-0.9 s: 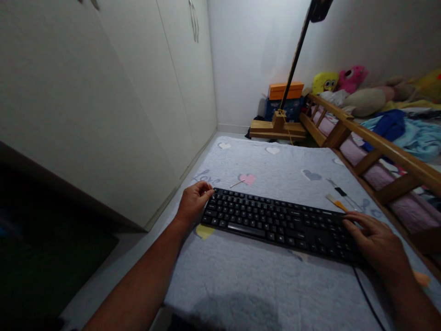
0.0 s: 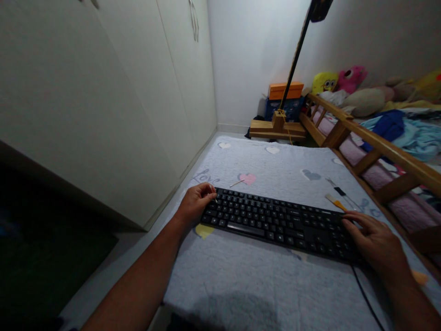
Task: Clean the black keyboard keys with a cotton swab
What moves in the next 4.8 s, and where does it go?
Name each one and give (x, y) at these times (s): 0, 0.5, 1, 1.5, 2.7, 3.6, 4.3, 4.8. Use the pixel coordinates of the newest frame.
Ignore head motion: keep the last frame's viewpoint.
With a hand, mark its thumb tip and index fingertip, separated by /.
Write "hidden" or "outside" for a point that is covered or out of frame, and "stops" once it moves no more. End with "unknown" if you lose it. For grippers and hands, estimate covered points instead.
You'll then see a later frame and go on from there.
left hand: (217, 195)/(215, 197) (216, 195)/(215, 197) (214, 191)/(213, 192) (210, 189)/(208, 191) (211, 187)/(209, 190) (215, 187)/(214, 189) stops

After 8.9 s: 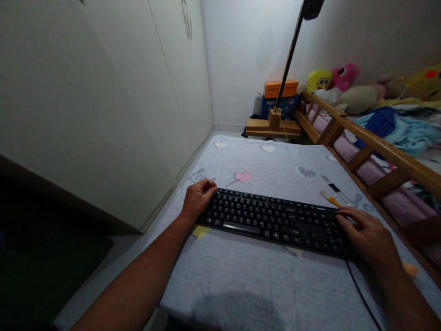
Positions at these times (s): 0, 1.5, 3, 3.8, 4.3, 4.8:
cotton swab: (214, 190) (214, 191) (219, 191) (221, 191) (223, 190) (225, 193)
left hand: (217, 188)/(216, 190) (216, 192)/(216, 194) (219, 192)/(220, 194) (221, 190)/(222, 193) (224, 190)/(224, 192) (225, 193)/(226, 195)

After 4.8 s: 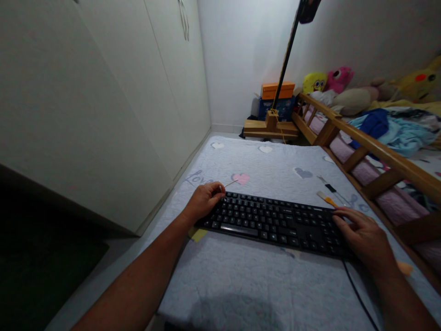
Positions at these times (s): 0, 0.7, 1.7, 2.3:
cotton swab: (223, 194) (214, 192) (209, 192) (213, 193)
left hand: (223, 195)/(224, 196) (216, 195)/(217, 195) (211, 193)/(211, 195) (215, 195)/(215, 196)

